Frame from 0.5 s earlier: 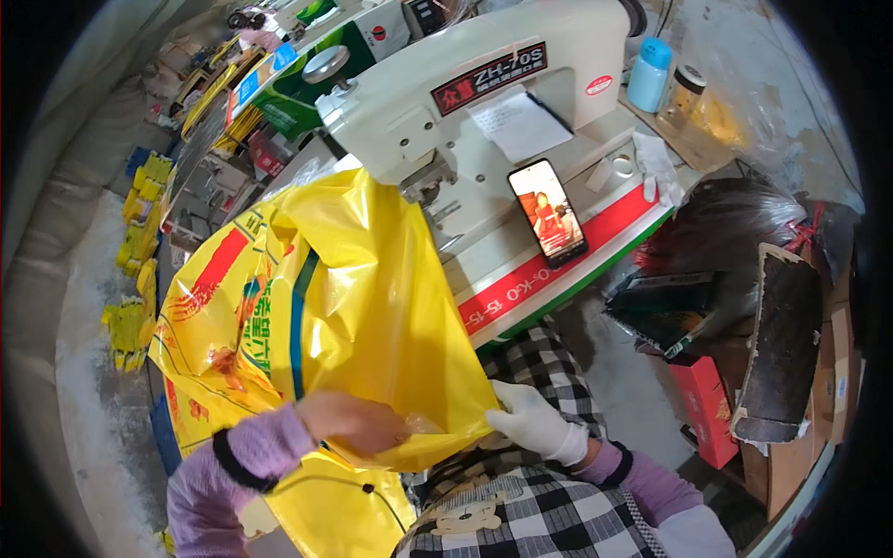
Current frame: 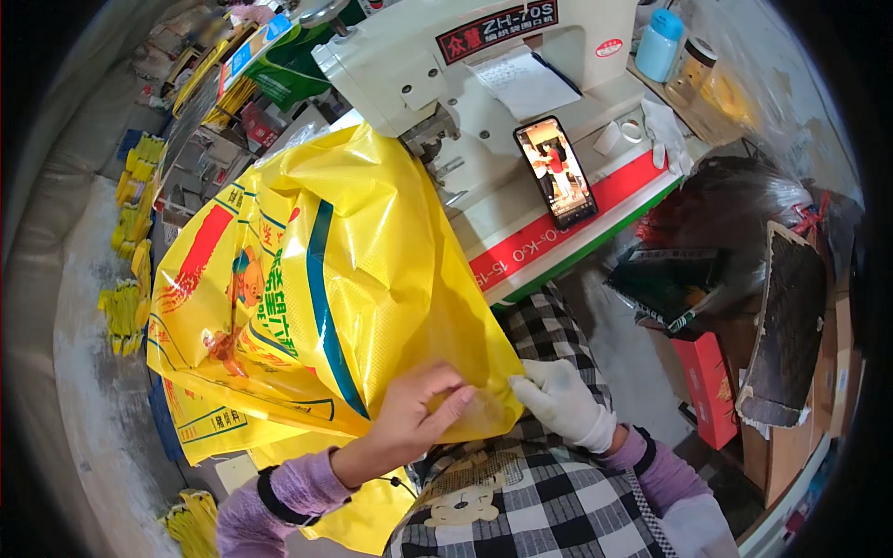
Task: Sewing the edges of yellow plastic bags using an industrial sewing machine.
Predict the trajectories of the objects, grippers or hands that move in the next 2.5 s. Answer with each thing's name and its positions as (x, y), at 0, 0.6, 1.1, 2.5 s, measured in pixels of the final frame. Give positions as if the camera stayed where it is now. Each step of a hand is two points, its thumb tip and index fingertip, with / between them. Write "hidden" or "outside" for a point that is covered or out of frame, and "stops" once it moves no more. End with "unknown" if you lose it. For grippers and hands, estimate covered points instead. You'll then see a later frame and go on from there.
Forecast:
yellow printed plastic bag: (328, 286) (325, 285) (340, 288) (308, 252)
left hand: (471, 403)/(461, 388) (485, 383)/(492, 369) (496, 422)/(496, 403) (208, 206)/(228, 159)
right hand: (515, 382)/(508, 383) (517, 403)/(504, 371) (513, 381)/(509, 330) (474, 414)/(461, 394)

